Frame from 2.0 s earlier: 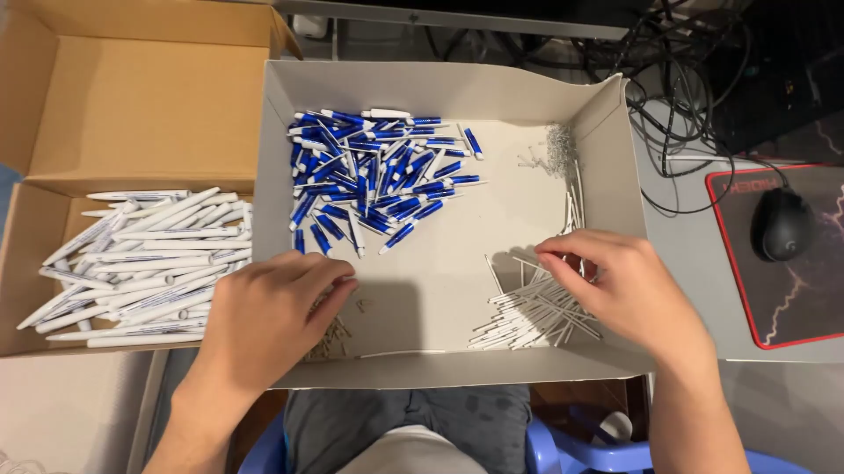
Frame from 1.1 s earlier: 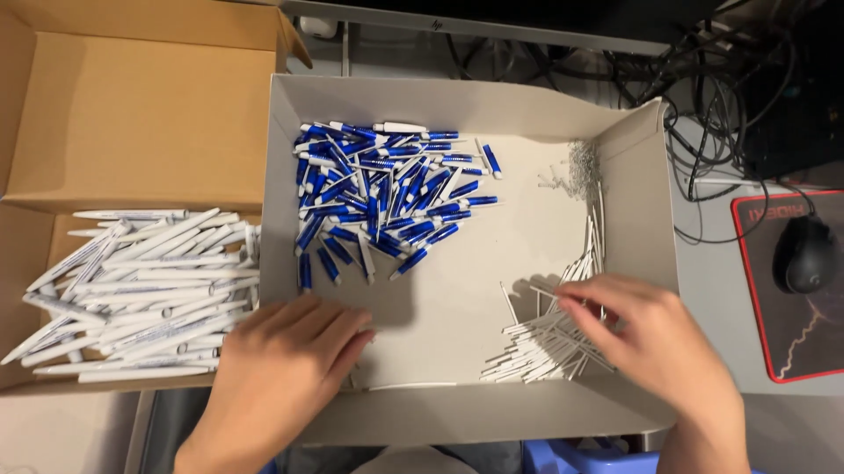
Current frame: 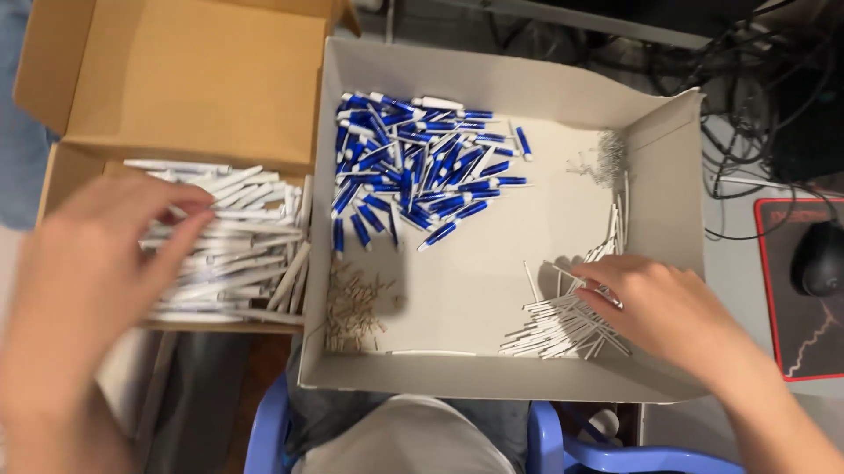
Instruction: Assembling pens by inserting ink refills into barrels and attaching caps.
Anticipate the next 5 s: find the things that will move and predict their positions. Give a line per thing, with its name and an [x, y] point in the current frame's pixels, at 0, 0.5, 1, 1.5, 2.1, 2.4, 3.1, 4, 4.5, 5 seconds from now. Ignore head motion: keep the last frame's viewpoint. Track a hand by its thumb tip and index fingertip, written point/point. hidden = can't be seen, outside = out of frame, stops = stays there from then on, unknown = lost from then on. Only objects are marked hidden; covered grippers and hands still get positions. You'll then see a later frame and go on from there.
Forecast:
white pen barrel: hidden [254, 226] [343, 219] [449, 238] [452, 254] [465, 243] [458, 267] [464, 305] [460, 326] [460, 326]
thin white ink refill: hidden hidden [564, 269] [572, 247] [586, 253] [588, 246] [586, 241] [593, 220] [537, 242] [451, 232]
left hand: [206, 219]/[202, 205] [229, 247]/[237, 240] [338, 240]/[354, 212] [423, 251]/[445, 224] [444, 266]/[449, 248] [454, 254]/[459, 243] [451, 269]/[450, 256] [466, 302]/[476, 270] [493, 243]/[465, 257] [418, 248]/[417, 240]
right hand: [585, 295]/[573, 270] [578, 281]/[585, 287] [577, 277]/[582, 276] [586, 266]/[569, 249] [587, 247]/[578, 239] [595, 243]/[596, 239] [596, 260]/[582, 244] [612, 232]/[589, 215] [584, 223]/[568, 208] [557, 268]/[562, 267]

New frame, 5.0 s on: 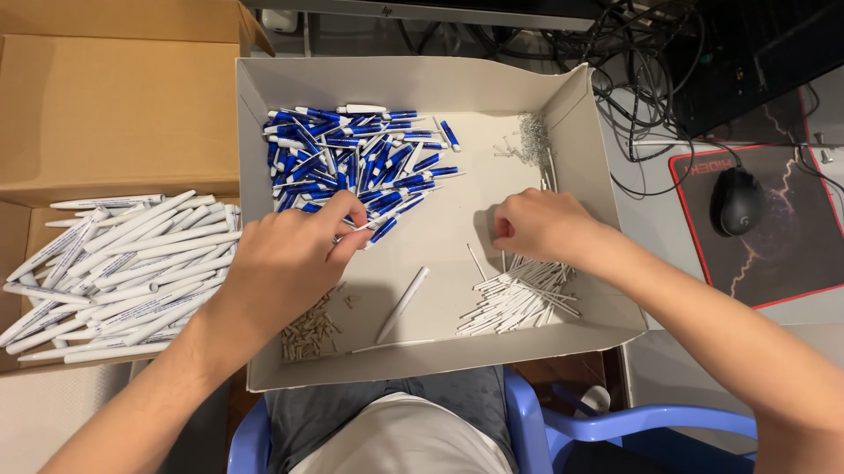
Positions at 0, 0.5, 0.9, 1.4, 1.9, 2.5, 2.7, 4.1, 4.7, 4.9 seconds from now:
thin white ink refill: [386, 219] [409, 202] [425, 207] [428, 209] [430, 223] [438, 231] [439, 232] [494, 214] stops
tiny metal spring: hidden [503, 185] [488, 194] [480, 197] [480, 212] hidden hidden hidden hidden hidden
left hand: [358, 239]/[355, 231] [370, 211]/[382, 217] [377, 210]/[400, 213] [377, 216]/[399, 219] [398, 228]/[414, 231] [401, 234]/[389, 258] [404, 234]/[386, 262] [331, 216]/[340, 208] [324, 226]/[338, 215] [319, 214]/[334, 216]
right hand: [501, 242]/[507, 242] [519, 193]/[509, 183] [503, 197]/[498, 191] [498, 199]/[493, 194] [474, 218]/[466, 213] [464, 224]/[461, 230] [461, 225]/[462, 240] [516, 216]/[507, 214] stops

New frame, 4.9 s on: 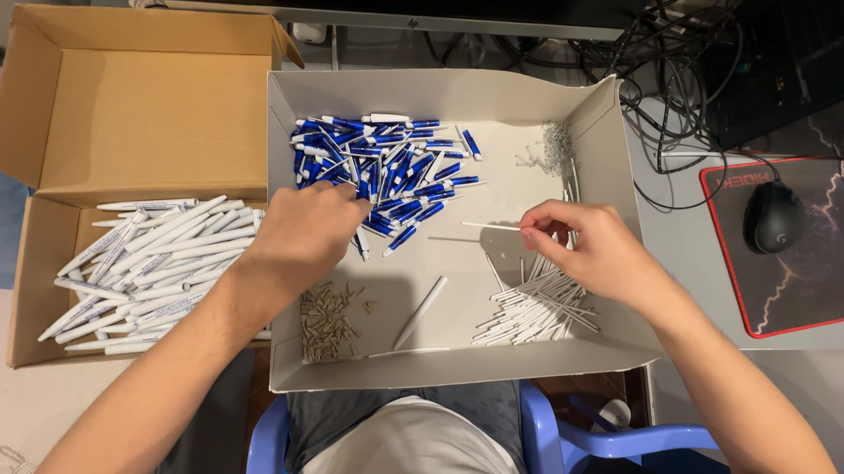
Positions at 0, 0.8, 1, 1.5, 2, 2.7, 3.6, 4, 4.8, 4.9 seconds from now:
thin white ink refill: [512, 229] [510, 226] [508, 226] [508, 226] [508, 227] [507, 227] [508, 226] [521, 190] [535, 177] [553, 166]
left hand: [338, 222]/[352, 224] [362, 211]/[362, 232] [367, 210]/[364, 232] [368, 212]/[365, 231] [369, 213]/[364, 233] [368, 212]/[360, 235] [391, 233]/[404, 209] [396, 246]/[408, 216] [346, 252]/[369, 260] [345, 258]/[366, 262]
right hand: [533, 235]/[521, 232] [532, 234]/[519, 229] [529, 235]/[516, 230] [529, 236]/[516, 231] [529, 235]/[516, 230] [528, 234]/[516, 229] [529, 235]/[516, 231] [536, 215]/[524, 216] [539, 203]/[538, 202] [554, 196]/[553, 196]

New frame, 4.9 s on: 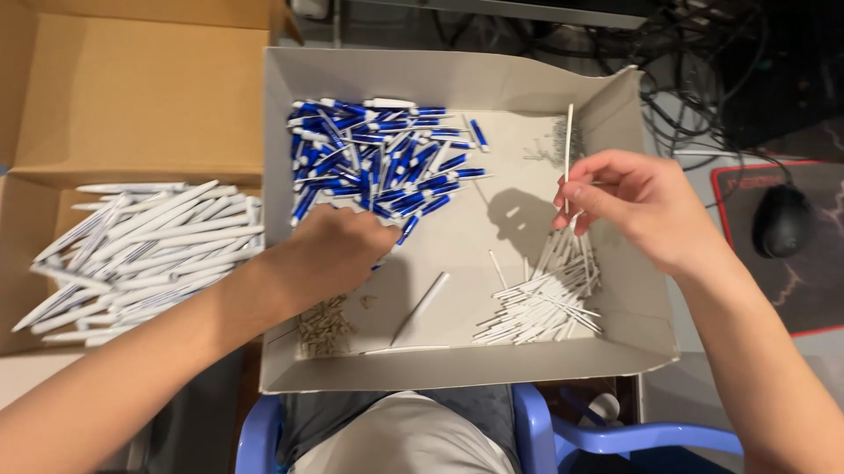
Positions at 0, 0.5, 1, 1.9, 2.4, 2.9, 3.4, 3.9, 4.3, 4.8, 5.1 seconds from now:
white pen barrel: [419, 309] [419, 309] [419, 309] [419, 309] [401, 299] [535, 188] [511, 208] [495, 206] [468, 191] [461, 215] [460, 223]
thin white ink refill: [568, 161] [542, 202] [479, 233] [414, 229] [382, 213] [415, 224] [429, 229] [439, 214] [408, 200] hidden hidden
left hand: [343, 249]/[365, 254] [372, 266]/[381, 250] [368, 267]/[378, 249] [394, 234]/[398, 242] [374, 224]/[375, 238] [401, 235]/[407, 235] [415, 230]/[427, 234] [442, 216]/[448, 208] [406, 205]/[412, 188] [422, 223]/[395, 234] [410, 247]/[413, 236]
right hand: [568, 192]/[566, 193] [566, 215]/[555, 207] [496, 230]/[503, 232] [445, 235]/[435, 194] [421, 294]/[407, 288] [517, 198]/[522, 191] [493, 224]/[497, 213] [488, 208]/[474, 199] [464, 200]/[450, 190] [464, 219]/[441, 212] [462, 233]/[447, 229]

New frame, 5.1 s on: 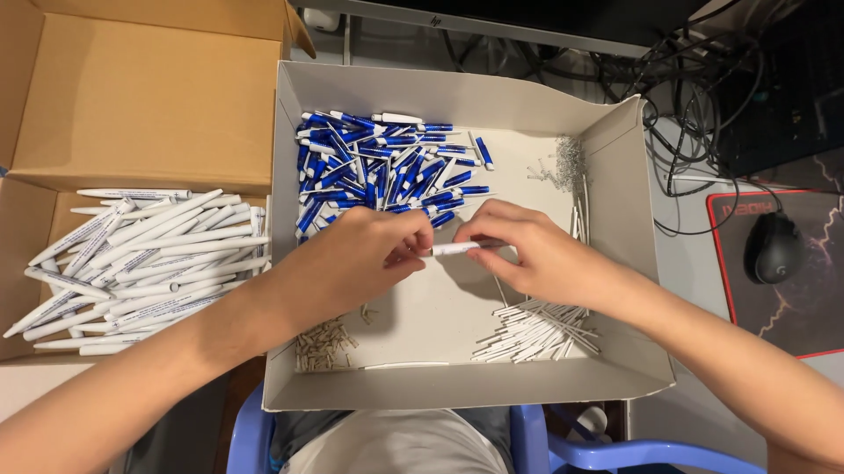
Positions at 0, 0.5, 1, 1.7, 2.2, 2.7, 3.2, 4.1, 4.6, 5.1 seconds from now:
white pen barrel: [475, 246] [450, 275] [435, 292] [462, 280] stops
blue pen cap with white clip: hidden hidden hidden hidden hidden hidden hidden [410, 240] [414, 229] [428, 245]
left hand: [420, 265]/[424, 254] [334, 281]/[333, 296] [314, 280]/[331, 282] [377, 286]/[368, 279] [368, 269]/[375, 266] [362, 250]/[356, 257] [382, 298]/[394, 282] [403, 247]/[396, 245] [407, 240]/[426, 226] [428, 268]/[428, 252]
right hand: [471, 252]/[456, 247] [463, 275]/[455, 273] [442, 282]/[442, 270] [405, 353]/[417, 343] [377, 328]/[389, 321] [373, 306]/[382, 306] [459, 286]/[454, 288] [480, 237]/[471, 233] [478, 245]/[469, 224] [479, 244]/[481, 230]

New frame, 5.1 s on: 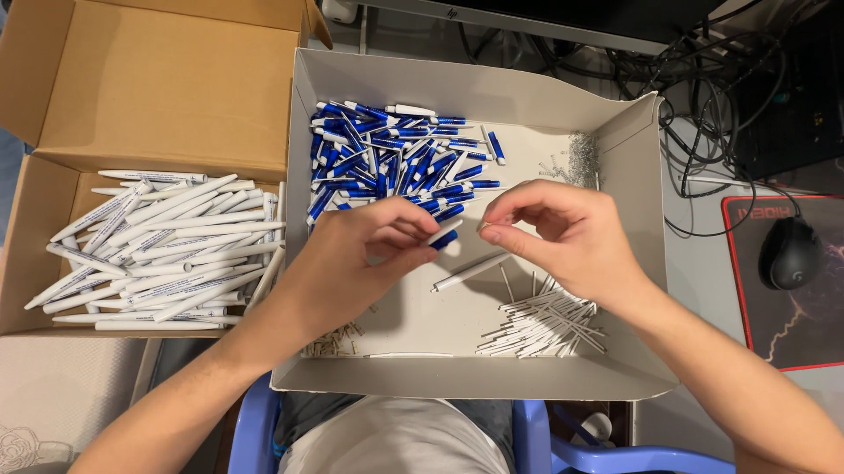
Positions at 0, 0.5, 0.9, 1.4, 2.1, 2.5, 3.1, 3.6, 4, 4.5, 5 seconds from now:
white pen barrel: [472, 271] [472, 271] [472, 271] [472, 271] [463, 250] [506, 230] [500, 235] [496, 240] [494, 236] [490, 240] [497, 244]
blue pen cap with white clip: [437, 234] [446, 244] [446, 246] [433, 236] [403, 229] [420, 231] [430, 239] [429, 246] stops
small beige plastic pen insert: [485, 226] [471, 235] [466, 236] hidden hidden hidden hidden hidden hidden hidden hidden
left hand: [435, 257]/[436, 241] [444, 264]/[443, 253] [444, 269]/[444, 256] [433, 259]/[432, 245] [398, 243]/[414, 226] [413, 244]/[431, 227] [422, 253]/[444, 237] [426, 259]/[447, 242] [431, 249]/[449, 235] stops
right hand: [487, 236]/[490, 221] [478, 241]/[480, 234] [471, 248]/[471, 241] [482, 239]/[475, 225] [480, 258]/[475, 247] [511, 240]/[505, 227] [506, 245]/[497, 232] [504, 249]/[492, 234] [502, 241]/[489, 226] [507, 235]/[483, 238] [510, 245]/[491, 232]

